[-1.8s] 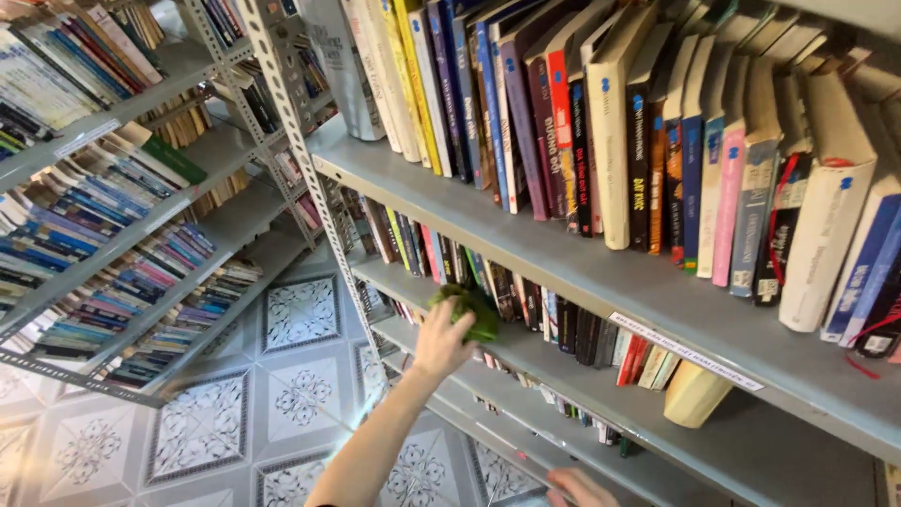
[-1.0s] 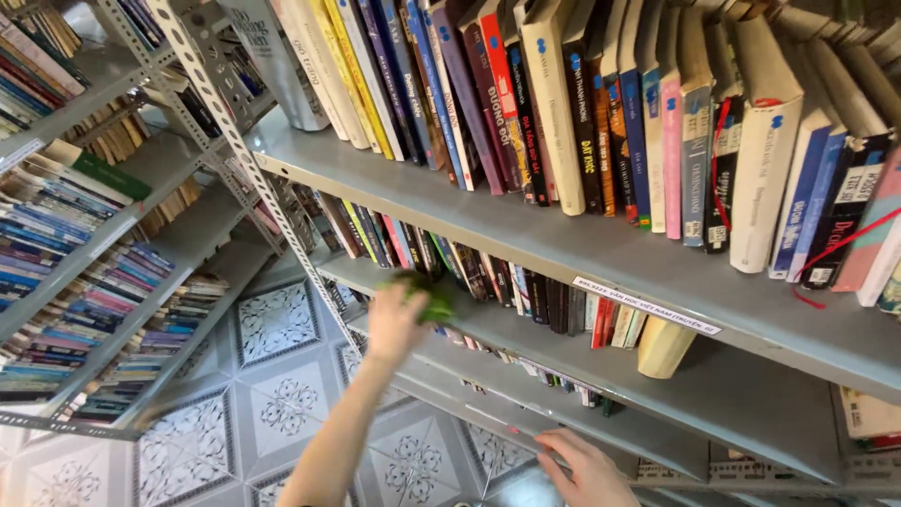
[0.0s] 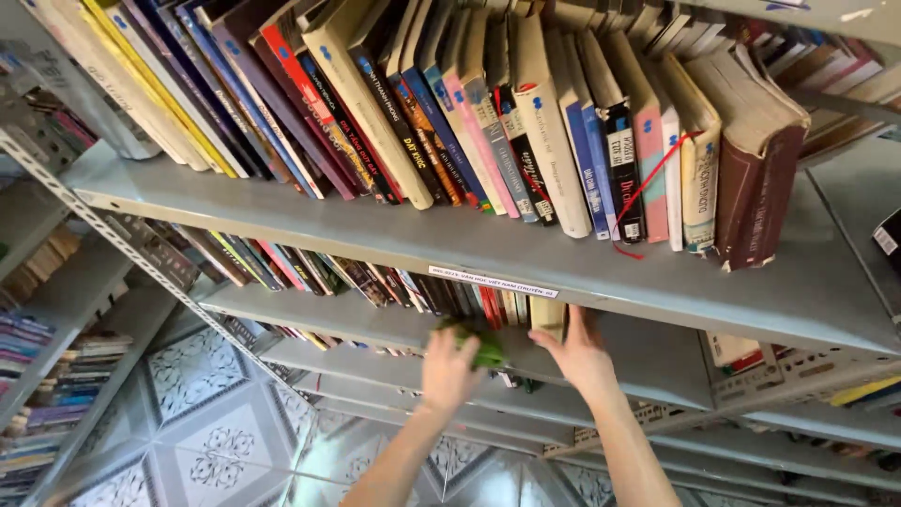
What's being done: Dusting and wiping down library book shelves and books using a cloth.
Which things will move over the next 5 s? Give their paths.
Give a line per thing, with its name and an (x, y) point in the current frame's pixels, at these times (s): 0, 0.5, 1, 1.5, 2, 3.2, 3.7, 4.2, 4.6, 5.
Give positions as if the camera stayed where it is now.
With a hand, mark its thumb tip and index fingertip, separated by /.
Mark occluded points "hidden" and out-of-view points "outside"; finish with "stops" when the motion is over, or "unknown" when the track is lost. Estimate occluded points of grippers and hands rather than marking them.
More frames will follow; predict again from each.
green cloth: (474, 346) (422, 328) (442, 334) (610, 389) (661, 350) (623, 374) (640, 389) (712, 384) (687, 359) (647, 388)
left hand: (481, 368)/(476, 341) (433, 348)/(425, 324) (444, 358)/(438, 335) (608, 415)/(615, 390) (671, 341)/(665, 322) (628, 336)/(620, 324) (647, 374)/(638, 346) (725, 362)/(718, 345) (701, 342)/(684, 341) (661, 395)/(650, 375)
right hand: (537, 330)/(574, 291) (527, 316)/(565, 289) (616, 392)/(626, 368) (637, 461)/(637, 439) (729, 440)/(725, 418) (769, 502)/(761, 482) outside/(741, 503) outside/(717, 504) (707, 502)/(697, 487) outside/(675, 503)

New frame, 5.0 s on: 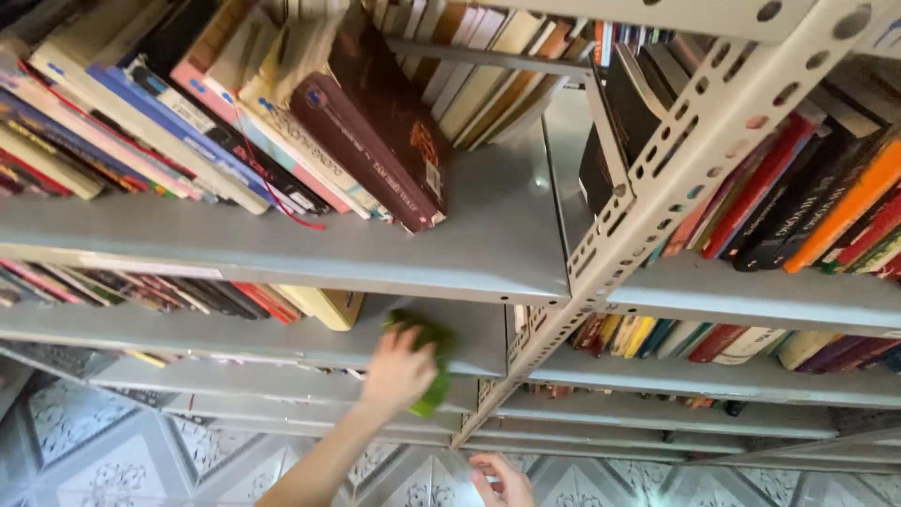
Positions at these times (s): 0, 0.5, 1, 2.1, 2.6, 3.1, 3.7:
green cloth: (422, 359) (477, 359) (341, 372) (537, 371) (564, 392) (601, 384) (610, 382)
left hand: (432, 363)/(427, 347) (491, 392)/(487, 370) (335, 389)/(353, 376) (538, 408)/(550, 373) (560, 408)/(576, 384) (600, 407)/(617, 386) (608, 397)/(623, 387)
right hand: (474, 475)/(473, 462) (476, 495)/(475, 480) (450, 478)/(448, 461) outside (678, 501)/(671, 481) outside/(635, 488) (726, 440)/(723, 422)

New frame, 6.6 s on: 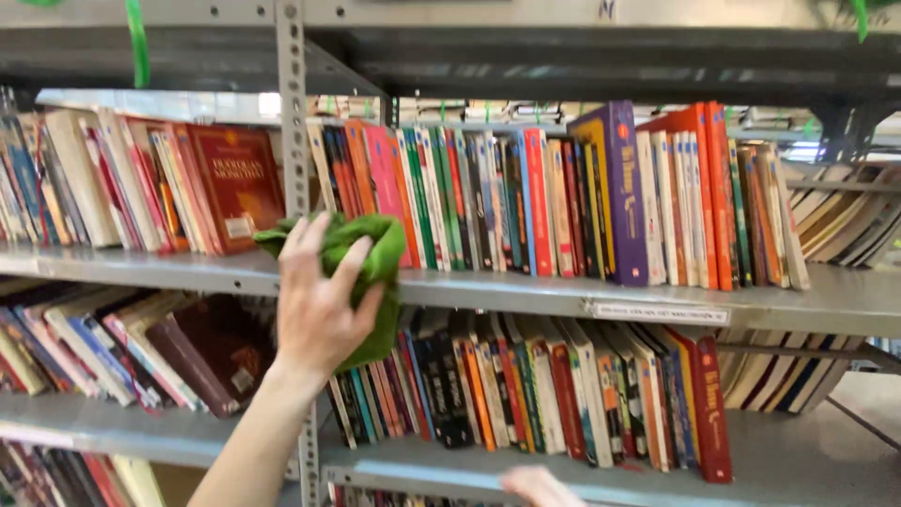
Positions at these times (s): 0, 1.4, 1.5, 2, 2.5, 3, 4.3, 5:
green cloth: (355, 275) (513, 347) (507, 352) (341, 334) (335, 324) (364, 316) (426, 308) (445, 314)
left hand: (390, 283)/(372, 243) (548, 314)/(539, 288) (531, 317)/(524, 287) (371, 313)/(342, 276) (365, 305)/(338, 268) (404, 296)/(376, 268) (460, 287)/(438, 264) (481, 285)/(460, 263)
right hand: (493, 485)/(489, 464) (547, 344)/(548, 283) (528, 341)/(530, 282) (359, 248)/(319, 214) (322, 237)/(287, 203) (438, 249)/(410, 203) (585, 236)/(563, 188) (680, 207)/(683, 146)

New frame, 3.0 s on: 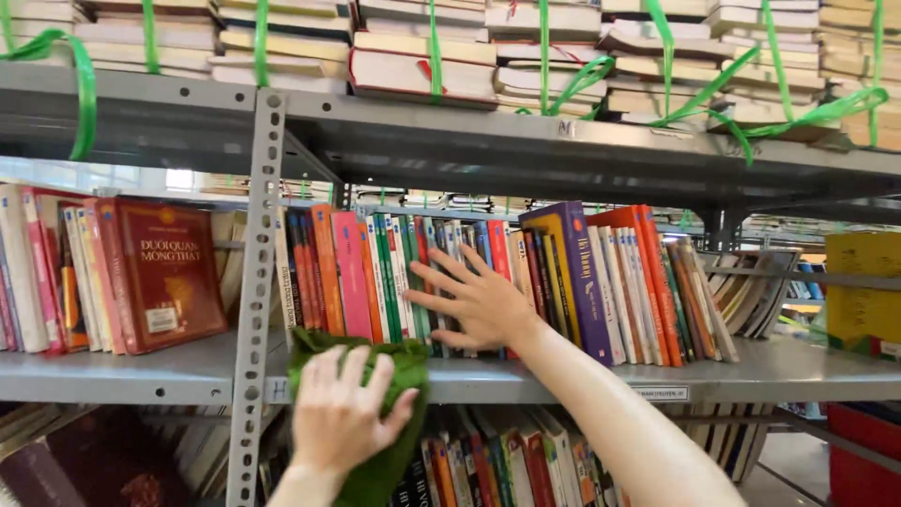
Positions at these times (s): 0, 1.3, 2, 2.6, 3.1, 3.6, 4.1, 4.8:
green cloth: (374, 406) (434, 390) (457, 395) (687, 409) (481, 414) (734, 406) (399, 415) (644, 398)
left hand: (414, 380)/(383, 355) (464, 367)/(443, 346) (485, 363)/(465, 343) (708, 378)/(691, 360) (499, 380)/(482, 355) (758, 392)/(748, 359) (421, 388)/(400, 353) (656, 379)/(655, 354)
right hand: (434, 331)/(407, 289) (560, 312)/(538, 272) (627, 286)/(624, 240) (682, 333)/(693, 306) (700, 334)/(691, 322) (766, 351)/(760, 343) (758, 361)/(750, 350) (833, 378)/(825, 367)

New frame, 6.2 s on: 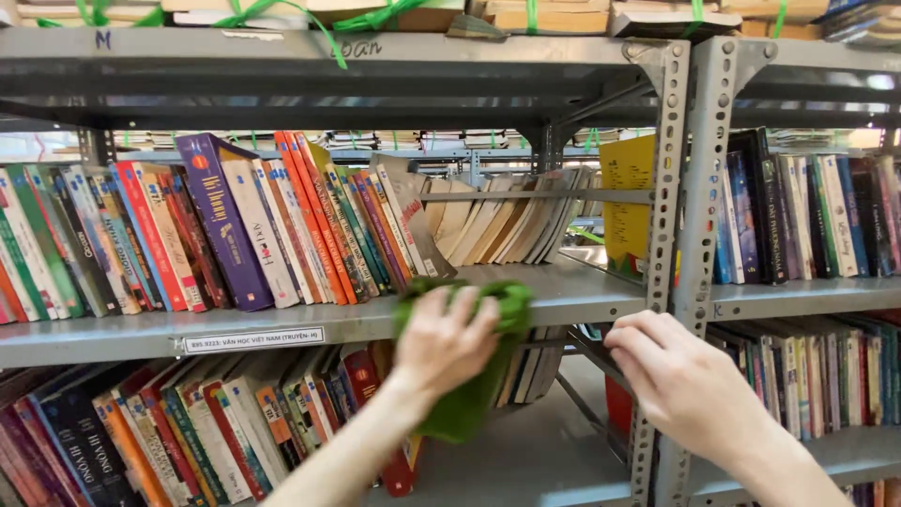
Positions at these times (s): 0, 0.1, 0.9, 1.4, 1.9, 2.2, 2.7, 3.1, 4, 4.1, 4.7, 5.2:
green cloth: (467, 349) (515, 343) (477, 242) (516, 264) (492, 257) (469, 283) (481, 280) (500, 261) (567, 277) (547, 283) (572, 277) (545, 278)
left hand: (487, 311)/(483, 298) (538, 308)/(528, 291) (490, 214)/(494, 177) (529, 263)/(512, 257) (488, 255)/(479, 262) (460, 280)/(456, 273) (476, 283)/(467, 291) (499, 264)/(491, 270) (565, 283)/(553, 286) (547, 286)/(535, 289) (566, 286)/(557, 290) (536, 281)/(528, 289)
right hand: (618, 356)/(614, 341) (620, 345)/(616, 323) (494, 230)/(493, 182) (532, 272)/(525, 251) (647, 225)/(640, 214) (663, 267)/(663, 238) (648, 281)/(664, 228) (654, 279)/(667, 228) (647, 285)/(660, 235) (646, 285)/(659, 235) (641, 278)/(654, 230) (642, 281)/(652, 231)

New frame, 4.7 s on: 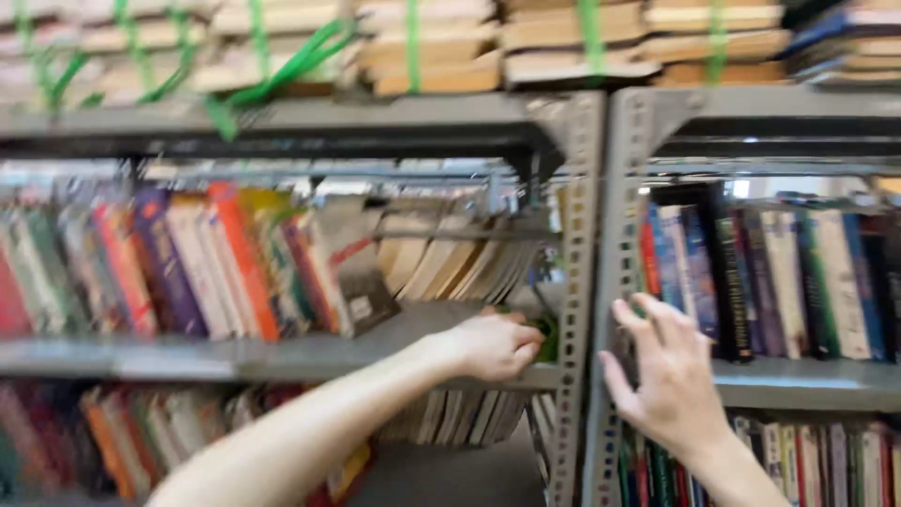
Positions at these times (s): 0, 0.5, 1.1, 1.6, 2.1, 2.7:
green cloth: (541, 339) (500, 340) (418, 347) (460, 296) (442, 347) (529, 334)
left hand: (528, 350)/(525, 352) (483, 343)/(484, 349) (402, 356)/(404, 355) (456, 300)/(456, 302) (431, 345)/(420, 363) (514, 340)/(515, 342)

